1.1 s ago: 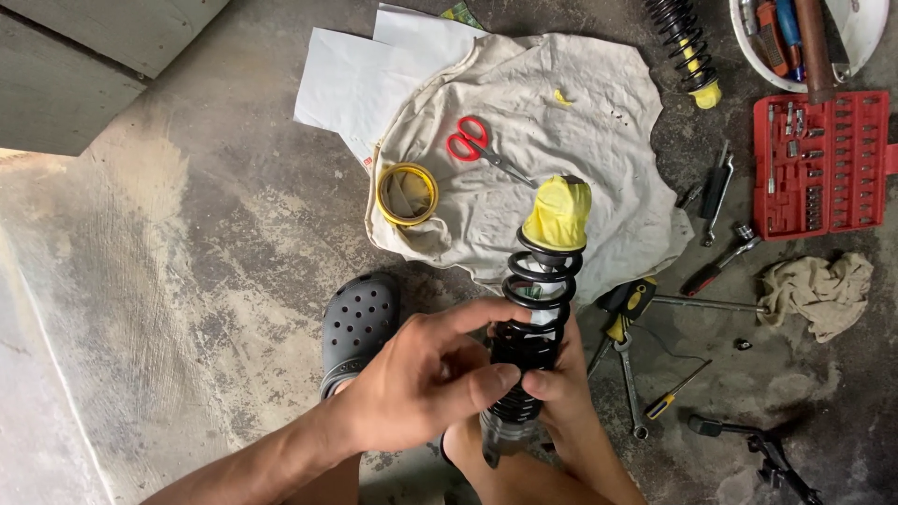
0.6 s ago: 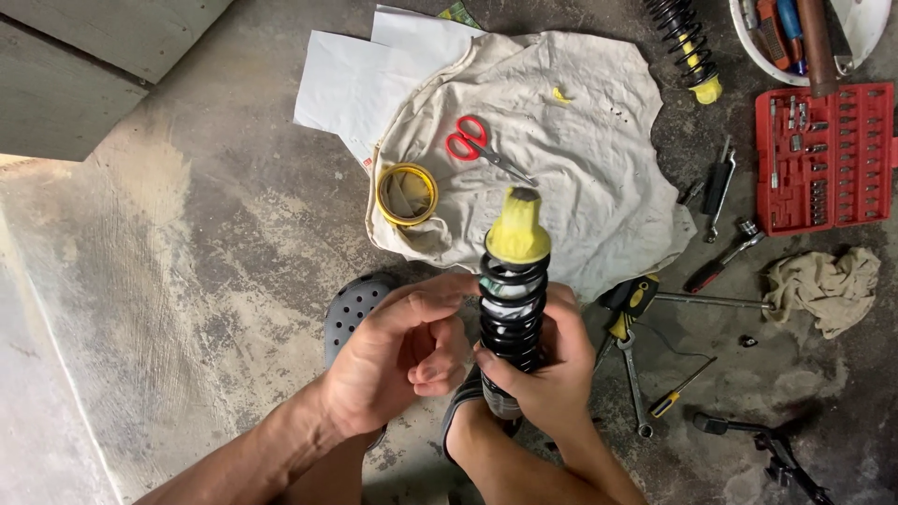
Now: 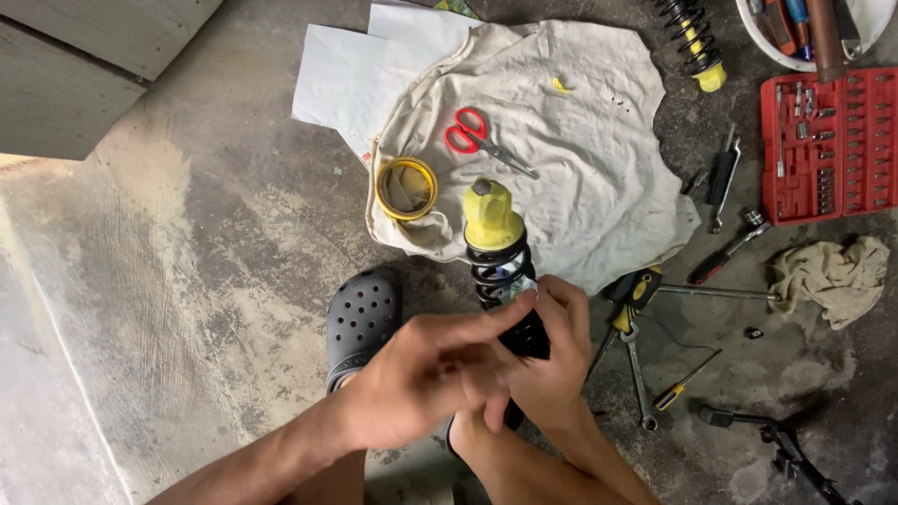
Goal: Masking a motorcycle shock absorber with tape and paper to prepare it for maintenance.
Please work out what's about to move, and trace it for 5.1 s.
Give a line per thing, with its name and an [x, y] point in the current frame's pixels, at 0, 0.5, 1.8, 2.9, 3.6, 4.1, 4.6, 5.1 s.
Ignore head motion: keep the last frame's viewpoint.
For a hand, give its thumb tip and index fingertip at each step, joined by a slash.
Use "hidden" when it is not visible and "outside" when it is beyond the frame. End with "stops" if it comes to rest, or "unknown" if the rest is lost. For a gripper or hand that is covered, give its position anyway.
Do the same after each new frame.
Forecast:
black coil shock absorber with yellow-taped end: [507, 292] [490, 299] [479, 311] [476, 321] [477, 321] [478, 326] [478, 344] [501, 288]
left hand: [501, 379]/[533, 304] [438, 322]/[455, 307] [441, 266]/[468, 227] [430, 297]/[467, 244] [428, 294]/[465, 268] [411, 311]/[449, 298] [439, 324]/[453, 271] [449, 365]/[468, 278]
right hand: [488, 324]/[526, 290] [472, 347]/[505, 308] [474, 361]/[471, 287] [471, 373]/[473, 302] [471, 373]/[473, 306] [467, 373]/[476, 314] [479, 391]/[465, 326] [479, 332]/[504, 275]

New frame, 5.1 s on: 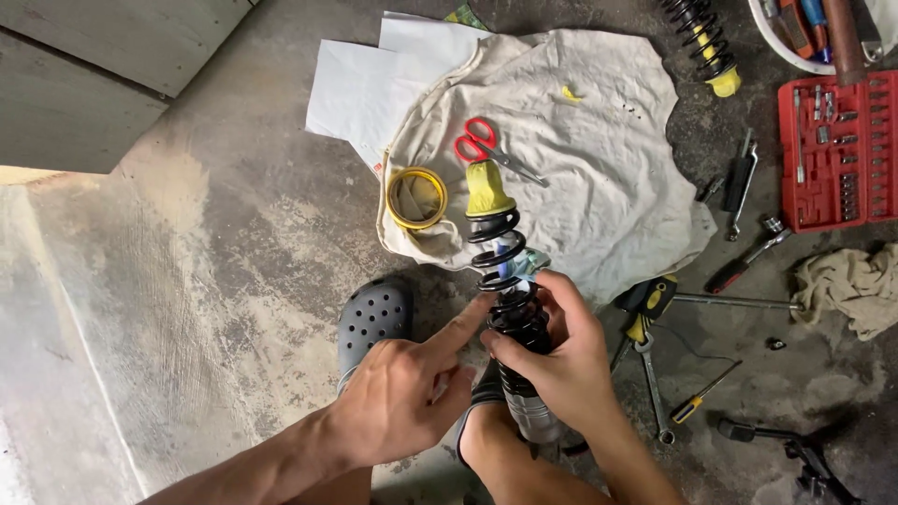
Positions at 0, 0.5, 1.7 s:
left hand: [457, 378]/[475, 289] [472, 372]/[506, 276] [431, 300]/[444, 265]
right hand: [488, 343]/[513, 285] [486, 321]/[524, 272] [478, 337]/[542, 272]

